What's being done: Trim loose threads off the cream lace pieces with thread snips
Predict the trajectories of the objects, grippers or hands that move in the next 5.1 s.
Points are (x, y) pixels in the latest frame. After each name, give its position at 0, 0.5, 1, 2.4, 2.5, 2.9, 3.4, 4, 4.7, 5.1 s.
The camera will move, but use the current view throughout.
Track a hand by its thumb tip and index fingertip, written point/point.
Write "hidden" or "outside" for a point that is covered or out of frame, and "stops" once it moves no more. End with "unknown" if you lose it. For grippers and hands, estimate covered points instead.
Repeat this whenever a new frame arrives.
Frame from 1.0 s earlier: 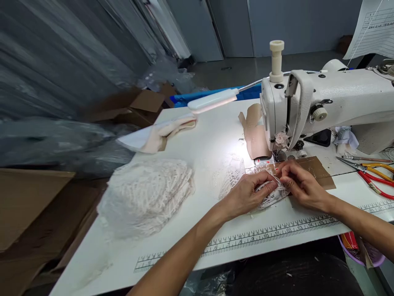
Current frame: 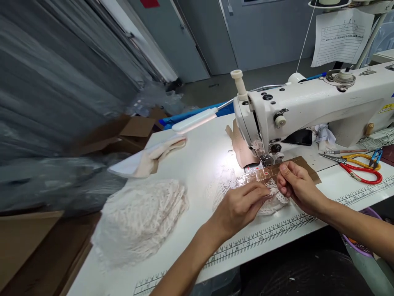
cream lace piece: (274, 200) (276, 201) (273, 202) (273, 210) (274, 208) (272, 209) (265, 200) (265, 211) (268, 210) (264, 211)
left hand: (266, 197)/(274, 194) (273, 195)/(275, 196) (274, 193)/(267, 200) (278, 199)/(276, 212) (276, 205)/(273, 216) (272, 201)/(270, 205) (262, 196)/(251, 197) (268, 192)/(258, 177) (267, 197)/(260, 181) (267, 196)/(259, 181)
right hand: (277, 162)/(283, 172) (277, 168)/(282, 177) (276, 175)/(282, 183) (275, 192)/(282, 200) (275, 198)/(283, 205) (275, 190)/(281, 199) (283, 190)/(282, 192) (262, 193)/(265, 199) (264, 189)/(268, 195) (268, 189)/(265, 192)

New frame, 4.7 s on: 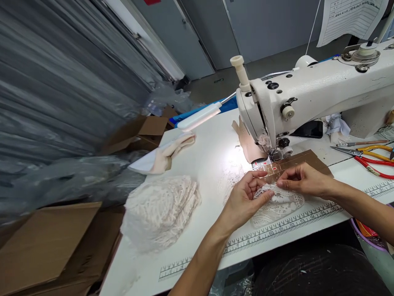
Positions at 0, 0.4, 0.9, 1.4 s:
left hand: (276, 193)/(268, 176) (276, 192)/(268, 177) (276, 196)/(273, 183) (274, 191)/(273, 203)

